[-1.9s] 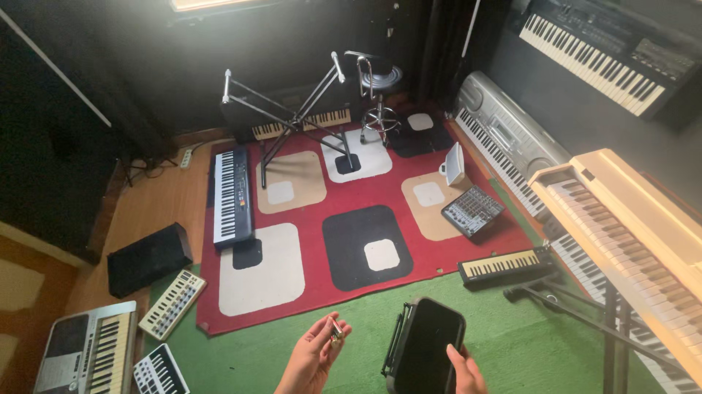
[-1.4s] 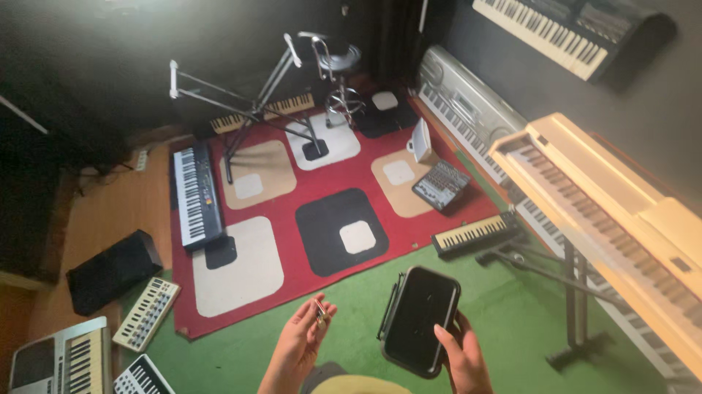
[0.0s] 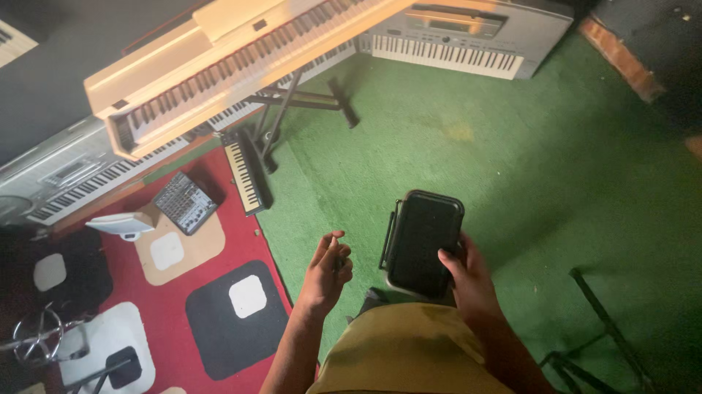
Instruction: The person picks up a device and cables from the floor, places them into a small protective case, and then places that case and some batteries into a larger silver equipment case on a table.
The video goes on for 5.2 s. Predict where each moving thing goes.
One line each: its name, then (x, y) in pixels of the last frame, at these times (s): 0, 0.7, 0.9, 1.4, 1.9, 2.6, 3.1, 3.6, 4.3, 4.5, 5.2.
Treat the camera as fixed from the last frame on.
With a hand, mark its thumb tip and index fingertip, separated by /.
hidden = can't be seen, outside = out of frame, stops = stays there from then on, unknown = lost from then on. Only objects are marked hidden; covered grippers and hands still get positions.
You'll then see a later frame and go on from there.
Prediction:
small black plastic case: (423, 243) (645, 234) (685, 243) outside outside outside outside outside outside outside outside
pair of AA batteries: (337, 260) (542, 194) (596, 186) (695, 91) outside outside outside outside outside outside outside
left hand: (332, 242)/(342, 237) (540, 183)/(557, 174) (604, 181)/(610, 169) outside outside outside outside outside outside outside outside
right hand: (444, 254)/(448, 233) (680, 252)/(684, 237) outside outside outside outside outside outside outside outside outside

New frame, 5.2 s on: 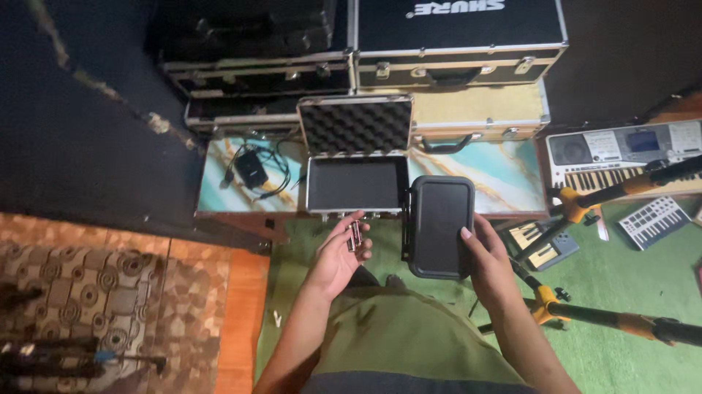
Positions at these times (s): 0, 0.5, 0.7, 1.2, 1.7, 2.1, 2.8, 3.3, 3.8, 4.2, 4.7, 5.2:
small black plastic case: (441, 227) (447, 182) (449, 178) (454, 173) (456, 179) (458, 178) stops
pair of AA batteries: (354, 235) (373, 167) (383, 160) (420, 171) (430, 183) (429, 182) (430, 175) (427, 179) (431, 180) (432, 175) stops
left hand: (348, 232)/(360, 214) (373, 157)/(382, 151) (385, 152)/(393, 148) (430, 168)/(432, 167) (440, 182)/(435, 177) (438, 177)/(436, 176) (439, 173)/(439, 166) (431, 177)/(430, 173) (430, 174)/(428, 171) (440, 173)/(432, 169) (436, 174)/(429, 161) (439, 172)/(431, 158)
right hand: (465, 231)/(463, 211) (469, 183)/(474, 168) (472, 177)/(476, 167) (474, 166)/(475, 159) (475, 170)/(479, 162) (477, 167)/(476, 165) (477, 169)/(477, 167) (479, 167)/(479, 167) (484, 166)/(485, 166) stops

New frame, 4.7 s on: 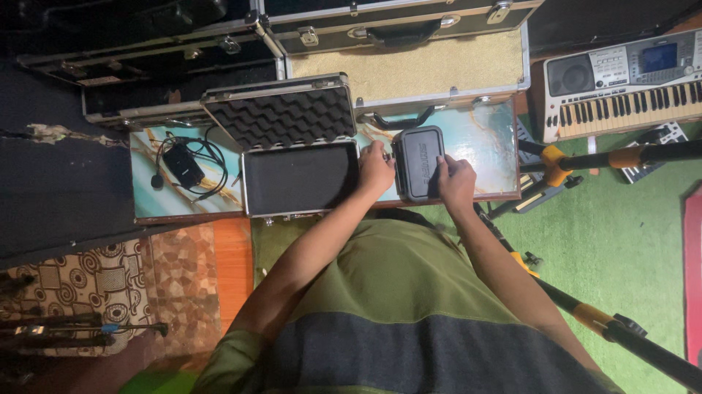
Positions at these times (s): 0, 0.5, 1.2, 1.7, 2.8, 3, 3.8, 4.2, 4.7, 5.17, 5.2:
black bodypack transmitter: (183, 166) (183, 166) (183, 166) (183, 166) (183, 166) (183, 166) (183, 166) (183, 166) (183, 166) (161, 140) (160, 142)
black headset microphone with cable: (211, 166) (211, 166) (211, 166) (211, 166) (211, 166) (211, 166) (211, 166) (207, 158) (168, 146) (167, 126) (167, 126)
left hand: (392, 161)/(383, 146) (393, 161)/(383, 143) (290, 184)/(291, 151) (80, 317)/(84, 262) outside (12, 289)/(15, 271) (152, 135)/(150, 129) (172, 138)/(167, 134) (126, 134)/(125, 130) (101, 133)/(100, 123) (101, 133)/(99, 123)
right hand: (441, 158)/(444, 157) (439, 159)/(444, 155) (435, 154)/(433, 120) (284, 200)/(277, 156) (115, 236)/(106, 208) (125, 205)/(122, 181) (172, 166)/(185, 154) (179, 165)/(192, 154) (180, 162)/(191, 150) (177, 150)/(188, 132) (177, 147)/(188, 130)

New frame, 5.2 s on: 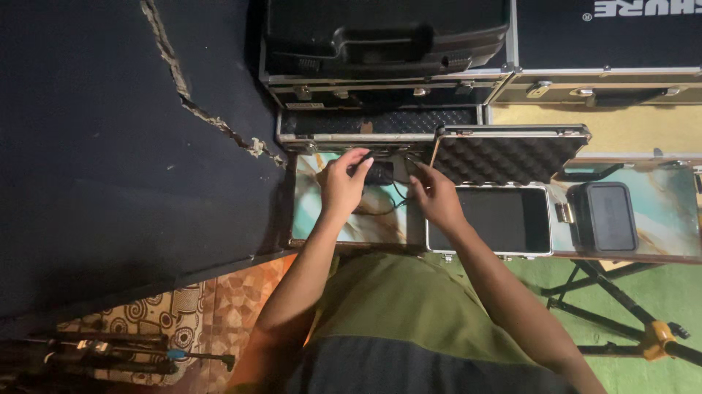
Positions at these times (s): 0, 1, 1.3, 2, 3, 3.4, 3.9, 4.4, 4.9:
black bodypack transmitter: (378, 173) (384, 184) (384, 184) (384, 184) (369, 175) (366, 175) (367, 176) (377, 186) (440, 198)
black headset microphone with cable: (397, 159) (413, 132) (430, 124) (455, 104) (440, 102) (421, 94) (421, 83) (460, 86) (570, 136)
left hand: (369, 160)/(363, 151) (375, 158)/(376, 148) (385, 154)/(385, 143) (393, 164)/(393, 157) (352, 171)/(349, 163) (357, 175)/(345, 160) (362, 179)/(353, 170) (370, 192)/(369, 184) (428, 210)/(424, 197)
right hand: (413, 180)/(420, 165) (468, 153)/(466, 138) (482, 152)/(482, 139) (509, 151)/(499, 142) (492, 148)/(485, 137) (474, 147)/(472, 135) (473, 144)/(467, 134) (505, 152)/(504, 139) (571, 187)/(563, 176)

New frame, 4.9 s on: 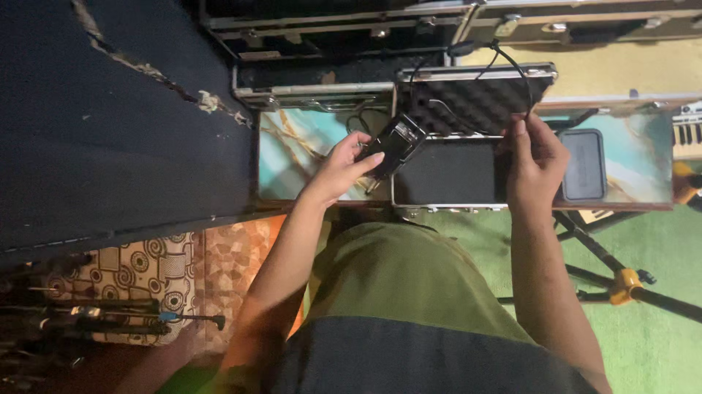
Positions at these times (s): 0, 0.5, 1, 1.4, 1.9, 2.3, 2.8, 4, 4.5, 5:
black bodypack transmitter: (393, 146) (423, 161) (452, 163) (447, 145) (443, 171) (453, 189) (436, 164) (409, 143) (416, 130) (425, 151)
black headset microphone with cable: (483, 48) (492, 135) (528, 154) (528, 154) (525, 146) (515, 143) (490, 155) (444, 167) (495, 139) (460, 148)
left hand: (379, 159)/(377, 146) (413, 170)/(409, 156) (438, 174)/(438, 156) (430, 158)/(428, 141) (429, 184)/(426, 169) (433, 201)/(440, 172) (428, 176)/(428, 150) (409, 154)/(396, 138) (413, 143)/(410, 117) (418, 158)/(409, 130)
right hand: (518, 124)/(512, 114) (498, 153)/(496, 147) (471, 175)/(488, 123) (464, 166)/(457, 146) (538, 94)/(520, 105) (546, 71)/(527, 79) (473, 142)/(478, 94) (463, 161)/(460, 169) (443, 175)/(447, 122) (476, 149)/(471, 157)

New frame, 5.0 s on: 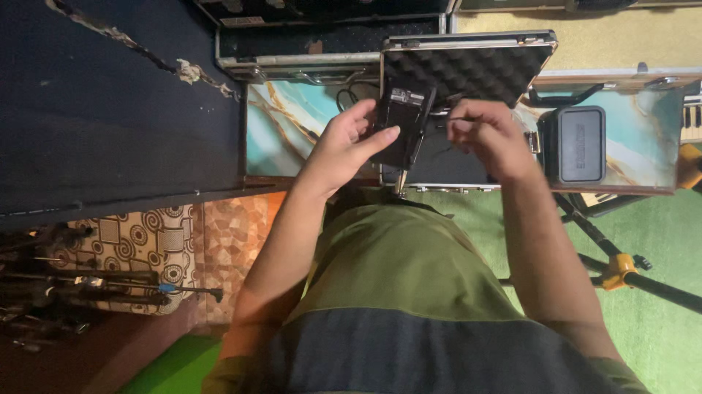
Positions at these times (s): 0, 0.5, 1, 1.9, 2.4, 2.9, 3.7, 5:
black bodypack transmitter: (403, 126) (424, 146) (416, 103) (383, 76) (387, 82) (417, 134) (416, 148) (377, 67)
black headset microphone with cable: (441, 123) (468, 135) (482, 120) (421, 131) (420, 128) (454, 141) (461, 129) (421, 134)
left hand: (393, 133)/(387, 103) (414, 156)/(418, 126) (411, 116)/(410, 86) (383, 85)/(371, 67) (390, 95)/(376, 72) (410, 144)/(411, 113) (406, 164)/(415, 128) (376, 71)/(361, 40)
right hand: (457, 125)/(452, 133) (458, 101)/(459, 104) (428, 122)/(420, 115) (417, 155)/(428, 143) (416, 134)/(426, 128) (449, 95)/(451, 92) (477, 80)/(475, 77) (418, 126)/(415, 116)

